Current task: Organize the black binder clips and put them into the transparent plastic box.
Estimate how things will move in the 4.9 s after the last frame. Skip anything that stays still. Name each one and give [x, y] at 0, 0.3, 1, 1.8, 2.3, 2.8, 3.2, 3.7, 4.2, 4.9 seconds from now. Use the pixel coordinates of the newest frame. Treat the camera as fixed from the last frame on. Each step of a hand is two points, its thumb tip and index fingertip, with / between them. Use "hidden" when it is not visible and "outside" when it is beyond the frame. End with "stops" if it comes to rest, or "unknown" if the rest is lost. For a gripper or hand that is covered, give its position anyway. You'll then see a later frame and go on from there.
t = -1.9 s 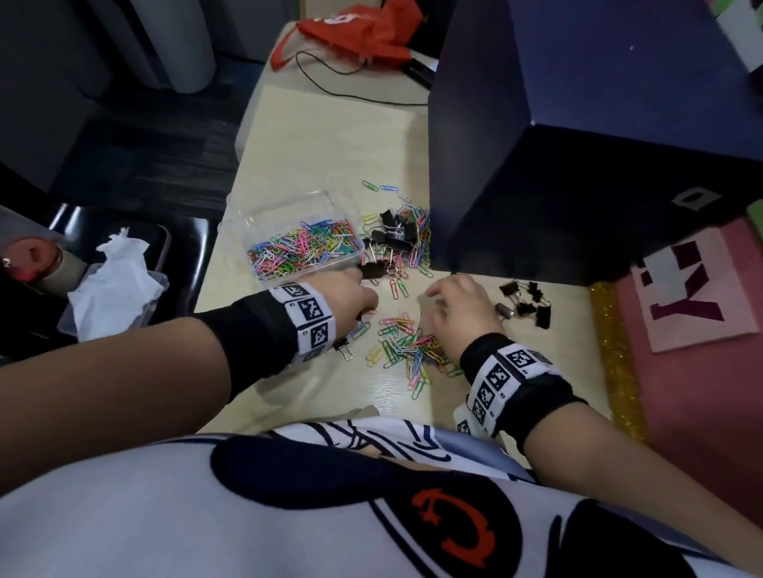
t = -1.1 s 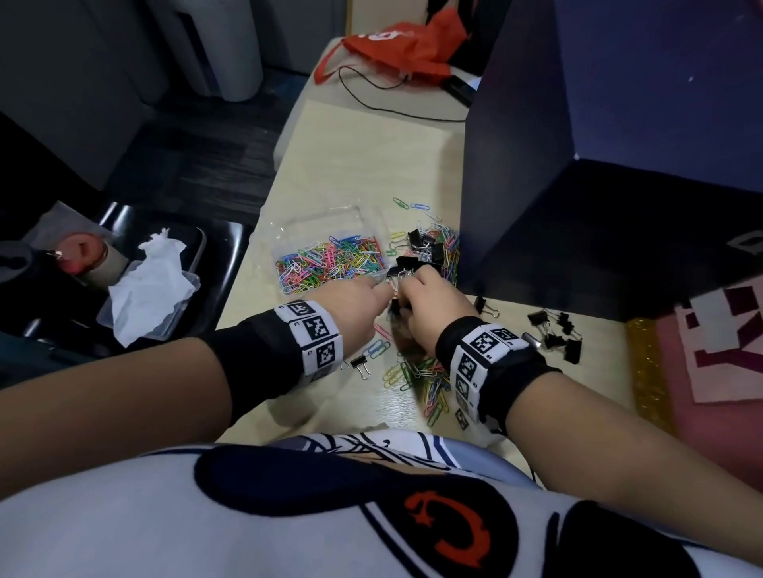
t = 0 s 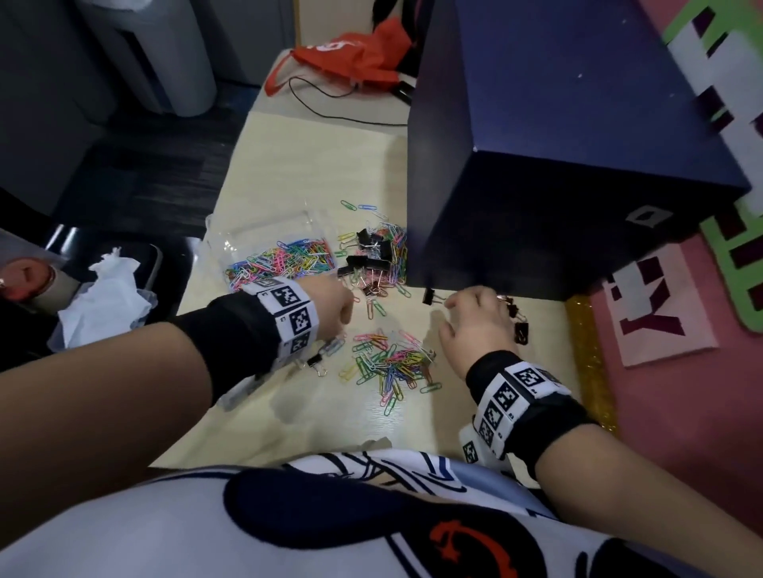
black binder clip: [510, 309] [481, 324] hidden hidden hidden hidden hidden hidden hidden hidden
small black binder clip: [373, 288] [373, 288] [372, 296] [438, 313] [481, 324] hidden hidden hidden hidden hidden
left hand: [339, 322]/[348, 321] [316, 346]/[312, 335] [318, 346]/[314, 337] [320, 341]/[320, 335] [396, 291]/[412, 277] [365, 309]/[373, 294] [401, 290]/[417, 277] [355, 323]/[359, 303] [292, 319]/[301, 301] [305, 326]/[316, 306]
right hand: [444, 313]/[449, 302] [378, 322]/[373, 314] [367, 299]/[375, 285] [406, 310]/[404, 301] [472, 339]/[488, 312] [450, 339]/[447, 319] [471, 324]/[472, 309] [418, 325]/[393, 292] [392, 314]/[378, 277] [371, 314]/[360, 303]

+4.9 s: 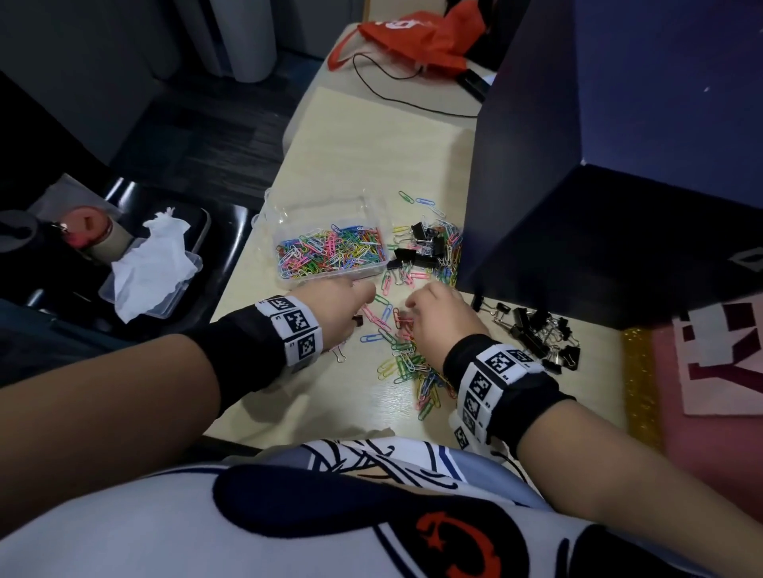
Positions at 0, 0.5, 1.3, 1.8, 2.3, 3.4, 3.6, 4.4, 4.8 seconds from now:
bunch of colored paper clips: [411, 361] [411, 361] [406, 358] [402, 356] [409, 359] [429, 364] stops
small black binder clip: hidden hidden hidden hidden hidden [464, 319] [503, 312] [519, 331] [519, 331]
pink binder clip: hidden [334, 345] [334, 345] hidden hidden hidden [493, 327] [509, 346] [517, 356]
left hand: [350, 316]/[362, 297] [332, 317]/[343, 313] [322, 308]/[317, 313] [345, 328]/[338, 319] [346, 331]/[345, 326] [467, 340]/[482, 293] [445, 330]/[457, 294] [381, 308]/[392, 283] [398, 381]/[410, 329]
right hand: [418, 314]/[407, 301] [398, 316]/[387, 304] [354, 347]/[324, 315] [410, 332]/[386, 306] [430, 340]/[414, 326] [464, 333]/[472, 331] [506, 319]/[506, 319] [457, 343]/[433, 328] [448, 392]/[459, 349]

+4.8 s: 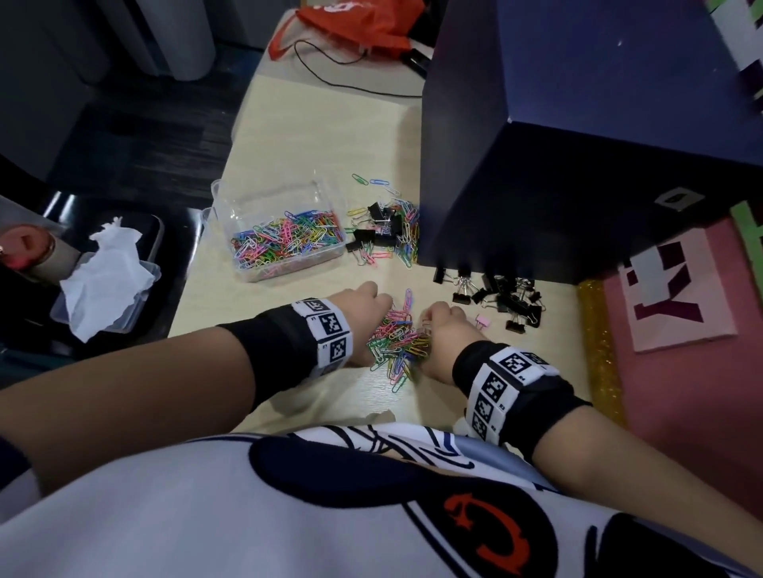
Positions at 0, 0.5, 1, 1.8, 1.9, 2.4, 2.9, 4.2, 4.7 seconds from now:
transparent plastic box: [283, 228] [279, 223] [282, 244] stops
bunch of colored paper clips: [399, 341] [384, 335] [377, 329] [370, 311] [365, 306] [305, 250] hidden hidden hidden
bunch of colored paper clips: hidden hidden hidden hidden hidden [343, 313] [343, 313] [372, 324] [366, 292]
left hand: [370, 359]/[377, 308] [308, 255]/[306, 239] [352, 317]/[357, 288] [354, 289]/[349, 281] [337, 275]/[336, 263] [288, 253]/[284, 234] [293, 268]/[299, 257] [351, 321]/[355, 305] [340, 286]/[341, 276]
right hand: [420, 363]/[427, 321] [427, 326]/[419, 296] [384, 368]/[393, 293] [393, 301]/[386, 295] [384, 293]/[377, 288] [332, 237]/[326, 227] [362, 255]/[338, 250] [391, 331]/[383, 310] [383, 287]/[382, 277]

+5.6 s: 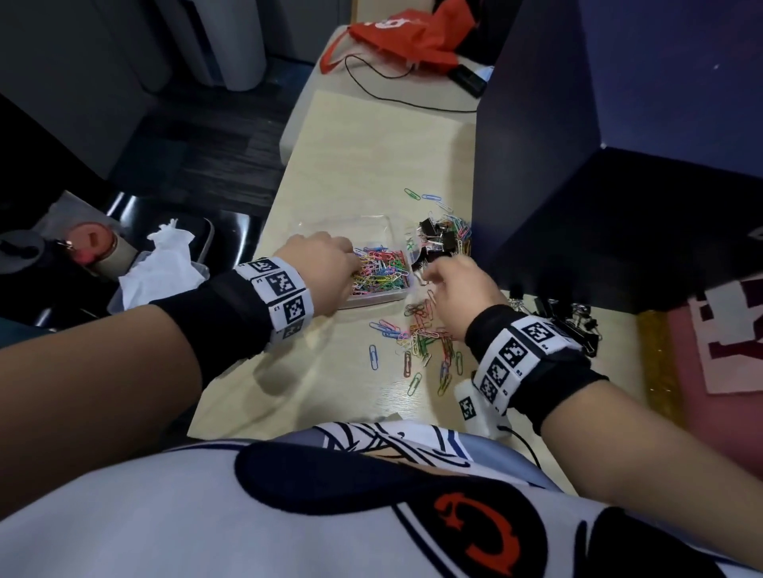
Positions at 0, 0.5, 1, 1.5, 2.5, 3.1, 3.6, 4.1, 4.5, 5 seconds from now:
small bunch of colored paper clips: [421, 341] [426, 352] [414, 346] [424, 330] [427, 355] [429, 355] [431, 343] [398, 269] hidden hidden
left hand: [353, 276]/[357, 266] [373, 365]/[381, 324] [395, 339]/[388, 327] [400, 327]/[392, 319] [381, 361]/[383, 332] [376, 342]/[391, 333] [375, 339]/[384, 341] [370, 273]/[374, 268] [392, 329]/[401, 314] [386, 330]/[386, 332]
right hand: [447, 283]/[422, 274] [449, 331]/[429, 314] [423, 360]/[414, 329] [444, 323]/[431, 319] [422, 347]/[441, 325] [423, 361]/[432, 331] [435, 344]/[433, 332] [403, 281]/[401, 271] [448, 336]/[443, 308] [445, 347]/[437, 329]

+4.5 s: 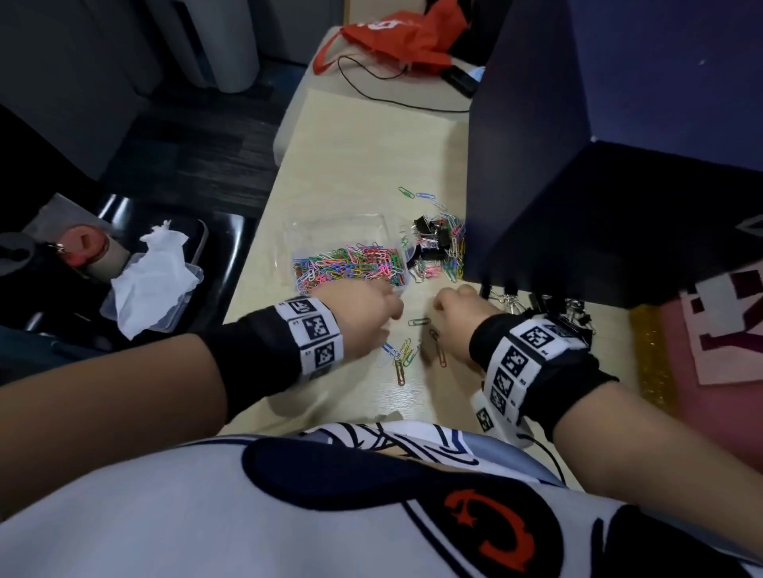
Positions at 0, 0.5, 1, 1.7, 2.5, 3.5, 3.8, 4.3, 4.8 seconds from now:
small bunch of colored paper clips: [403, 356] [403, 356] [408, 336] [394, 258] hidden hidden hidden hidden hidden
orange paper clip: hidden hidden hidden hidden hidden [419, 285] [422, 293] [426, 305] [415, 309]
left hand: [388, 326]/[396, 311] [381, 328]/[382, 329] [362, 331]/[361, 330] [362, 255]/[355, 255] [352, 325]/[345, 328] [359, 300]/[352, 233] [360, 295]/[350, 231] stops
right hand: [443, 333]/[438, 305] [440, 344]/[432, 326] [422, 344]/[413, 326] [388, 267]/[387, 246] [406, 335]/[405, 318] [421, 304]/[429, 298] [440, 296]/[425, 290] [439, 300]/[435, 288] [437, 302]/[434, 301]

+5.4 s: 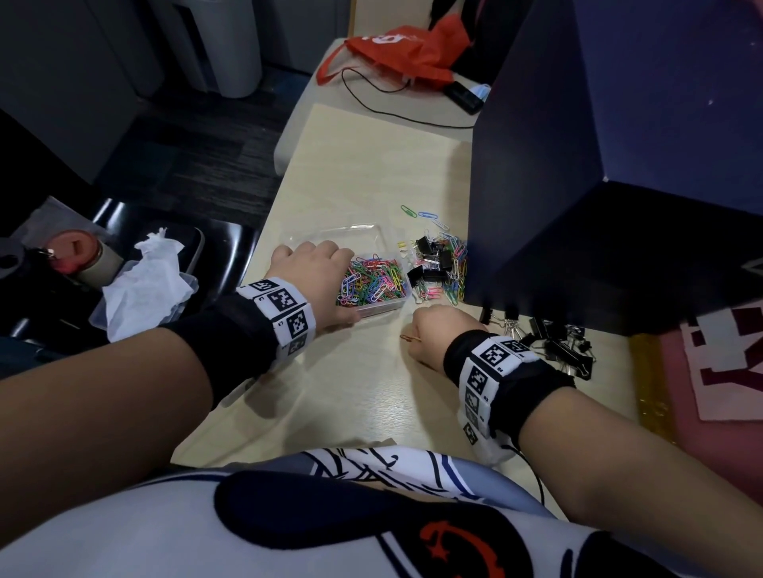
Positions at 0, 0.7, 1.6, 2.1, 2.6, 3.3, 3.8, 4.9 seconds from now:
transparent plastic box: [351, 269] [343, 254] [335, 244] stops
cluster of colored paper clips: [457, 262] [453, 244] [429, 252] [417, 303] [425, 312] [415, 313] [409, 331] [432, 365]
bunch of black binder clips: [434, 260] [420, 264] [407, 279] [388, 284] [374, 287] [380, 286] [382, 290] [406, 320]
black binder clip: hidden [423, 243] [405, 260] stops
left hand: [364, 313]/[349, 254] [360, 294]/[337, 244] [385, 337]/[411, 298] [376, 336]/[399, 299] [352, 351]/[369, 322] [371, 332]/[387, 305] [372, 337]/[385, 308] [389, 337]/[392, 312]
right hand: [415, 334]/[420, 330] [422, 283]/[427, 254] [430, 276]/[446, 247] [433, 295]/[438, 282] [431, 239]/[415, 216] [438, 325]/[426, 280] [441, 344]/[411, 306] [430, 328]/[419, 309]

